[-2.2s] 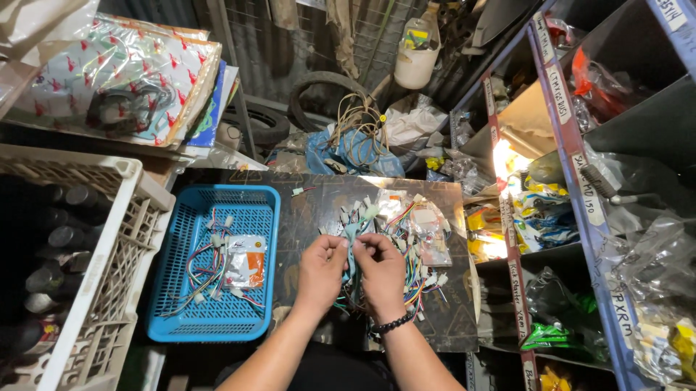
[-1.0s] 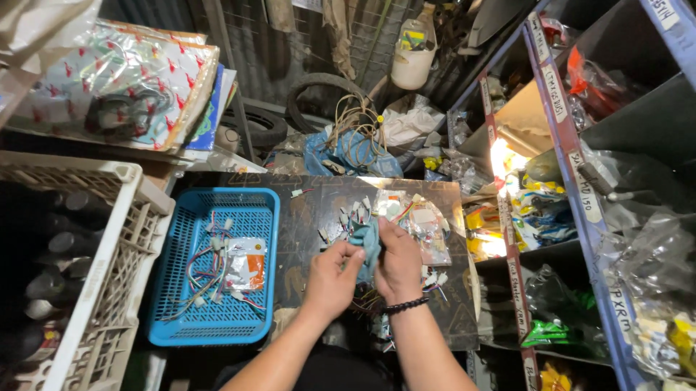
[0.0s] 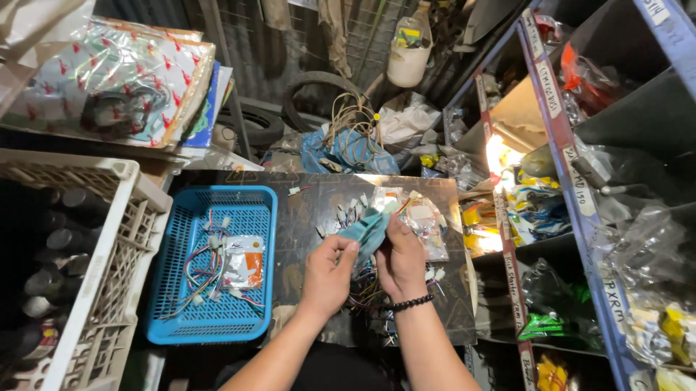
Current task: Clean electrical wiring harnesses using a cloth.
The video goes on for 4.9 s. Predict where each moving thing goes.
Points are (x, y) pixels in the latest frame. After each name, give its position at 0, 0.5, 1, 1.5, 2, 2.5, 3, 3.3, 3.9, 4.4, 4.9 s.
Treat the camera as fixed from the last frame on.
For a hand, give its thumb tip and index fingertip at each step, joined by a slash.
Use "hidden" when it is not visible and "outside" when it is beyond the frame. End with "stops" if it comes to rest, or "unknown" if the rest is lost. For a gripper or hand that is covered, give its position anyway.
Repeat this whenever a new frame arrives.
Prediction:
light blue cloth: (367, 231) (348, 233) (362, 233) (379, 240) (374, 225) (381, 216) (371, 220) (358, 231) (373, 221) (379, 224) (383, 217)
green wiring harness with white connector: (369, 230) (371, 229) (361, 223) (362, 223) (370, 235) (376, 234) (368, 238) (356, 239) (365, 238) (369, 243) (371, 242)
right hand: (392, 212)/(382, 223) (388, 216)/(378, 230) (370, 251)/(365, 226) (364, 240)/(360, 234) (385, 225)/(379, 214) (391, 221)/(387, 219) (391, 219)/(384, 210) (375, 230)/(369, 226) (390, 221)/(385, 220) (389, 225)/(382, 221) (390, 219)/(380, 213)

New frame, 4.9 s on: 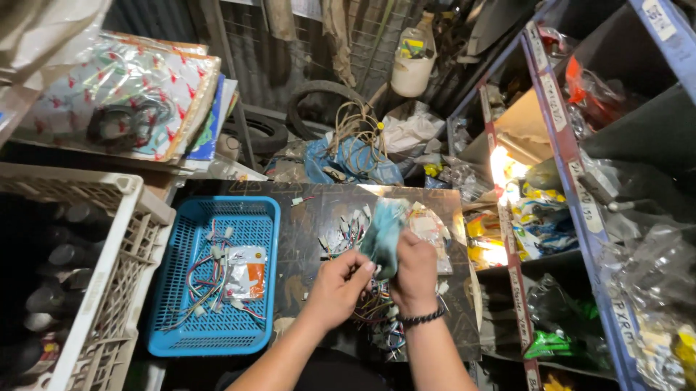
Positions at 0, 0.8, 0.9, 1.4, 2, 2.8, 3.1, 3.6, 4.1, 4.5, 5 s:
light blue cloth: (385, 235) (362, 250) (353, 247) (369, 245) (372, 257) (365, 257) (379, 245) (386, 244) (377, 252) (375, 254) (359, 277)
green wiring harness with white connector: (373, 261) (354, 237) (358, 233) (358, 241) (367, 243) (366, 237) (368, 251) (373, 255) (369, 252) (370, 254) (367, 240)
left hand: (369, 269)/(371, 276) (348, 256)/(353, 260) (346, 258)/(352, 260) (351, 258)/(355, 269) (350, 254)/(355, 267) (351, 259)/(353, 261) (358, 267)/(359, 266) (364, 268)/(364, 270) (358, 268)/(359, 270) (360, 270)/(359, 271) (352, 270)/(353, 268)
right hand: (392, 237)/(382, 231) (364, 255)/(359, 254) (357, 254)/(349, 246) (376, 240)/(368, 232) (395, 235)/(367, 239) (363, 256)/(357, 249) (392, 239)/(385, 234) (396, 237)/(388, 237) (384, 245)/(377, 243) (380, 247)/(370, 241) (362, 263)/(356, 258)

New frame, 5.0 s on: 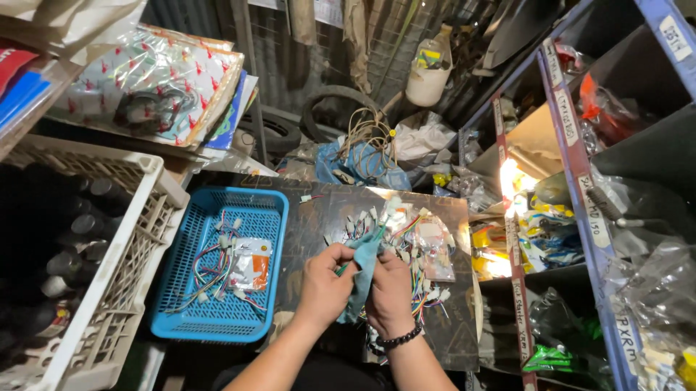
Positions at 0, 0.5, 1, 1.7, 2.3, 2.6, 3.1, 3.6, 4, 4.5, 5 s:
light blue cloth: (362, 272) (362, 274) (370, 264) (369, 259) (379, 250) (363, 264) (362, 271) (363, 264) (359, 255) (371, 252) (369, 249)
green wiring harness with white connector: (372, 236) (364, 237) (367, 240) (367, 251) (369, 258) (355, 268) (377, 237) (369, 250) stops
left hand: (356, 264)/(357, 262) (351, 266)/(350, 259) (356, 265)/(358, 261) (359, 277)/(363, 282) (361, 275)/(361, 281) (356, 271)/(356, 277) (355, 275)/(355, 282) (357, 276)/(360, 279) stops
right hand: (366, 258)/(361, 253) (366, 254)/(360, 252) (375, 249)/(368, 244) (378, 245)/(370, 232) (396, 232)/(388, 230) (368, 260)/(360, 255) (365, 257)/(356, 256) (379, 260)/(380, 261) (378, 252)/(376, 260) (391, 237)/(386, 234) (385, 248)/(387, 257)

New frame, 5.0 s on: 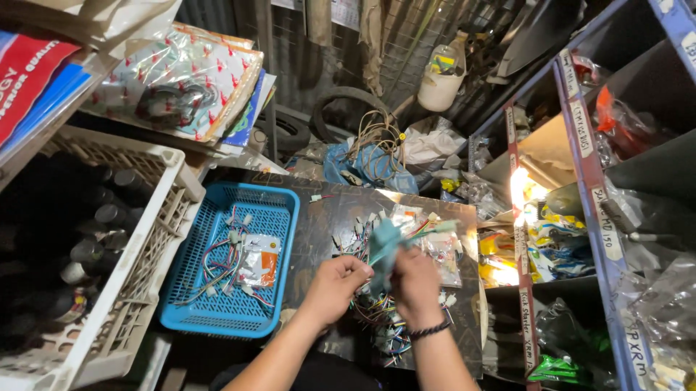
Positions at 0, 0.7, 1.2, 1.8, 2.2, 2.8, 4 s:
light blue cloth: (382, 252) (378, 243) (365, 252) (369, 251) (371, 257) (366, 261) (366, 257)
green wiring harness with white connector: (385, 251) (389, 251) (390, 237) stops
right hand: (398, 253)/(400, 261) (399, 240)/(389, 235) (380, 263)/(378, 262) (386, 254)/(378, 250) (375, 265)/(373, 266) (381, 259)/(380, 266) (370, 266)/(362, 256)

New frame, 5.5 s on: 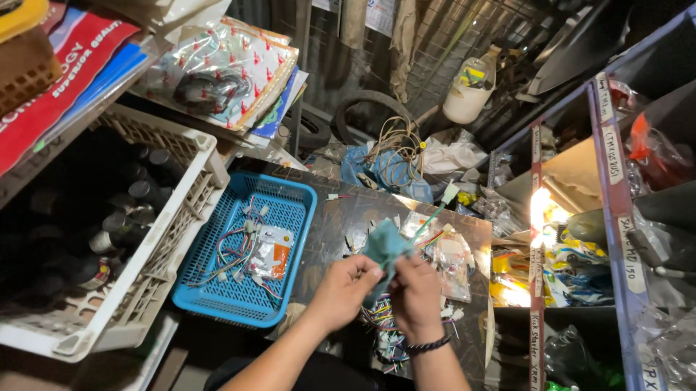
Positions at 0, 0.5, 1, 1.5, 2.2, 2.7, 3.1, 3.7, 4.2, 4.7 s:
light blue cloth: (386, 250) (430, 235) (393, 249) (401, 239) (400, 251) (397, 241) (392, 231) (385, 245) (386, 248) (332, 264)
green wiring harness with white connector: (413, 239) (401, 268) (397, 252) (390, 260) (383, 253) (391, 259) (387, 258) (389, 250) (371, 245) (329, 245)
left hand: (377, 276)/(379, 281) (375, 292)/(382, 297) (389, 267)/(393, 270) (386, 267)/(392, 275) (383, 249)/(384, 257) (392, 254)/(391, 265) (389, 253)/(389, 262) (387, 257)/(386, 267) (366, 253)/(368, 248) (319, 251)/(312, 239)
right hand: (398, 261)/(396, 263) (437, 239)/(433, 226) (422, 257)/(415, 272) (416, 253)/(415, 248) (415, 255)/(404, 247) (414, 244)/(398, 240) (407, 248)/(396, 247) (406, 244)/(389, 255) (399, 236)/(390, 232) (332, 236)/(327, 242)

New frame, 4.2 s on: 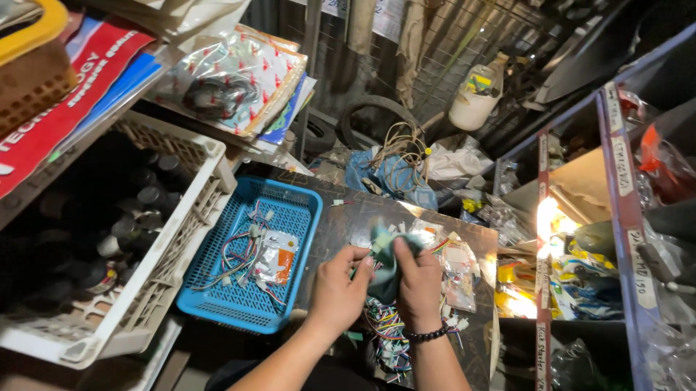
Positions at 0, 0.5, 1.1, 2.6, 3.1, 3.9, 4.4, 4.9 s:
light blue cloth: (388, 258) (334, 274) (324, 273) (464, 303) (450, 272) (441, 279) (423, 281) (370, 283)
green wiring harness with white connector: (372, 253) (332, 252) (320, 252) (275, 247) stops
red, yellow and green wiring harness: (438, 247) (438, 247) (438, 247) (438, 247) (448, 251) (442, 250) (409, 260) (361, 266)
left hand: (367, 264)/(370, 259) (321, 261)/(313, 248) (310, 258)/(304, 247) (465, 288)/(464, 282) (446, 257)/(445, 253) (439, 254)/(435, 256) (407, 267)/(404, 265) (355, 282)/(355, 279)
right hand: (401, 247)/(393, 243) (334, 245)/(328, 251) (320, 242)/(313, 240) (479, 274)/(472, 276) (455, 261)/(454, 262) (453, 254)/(451, 254) (451, 254)/(445, 256) (400, 250)/(388, 254)

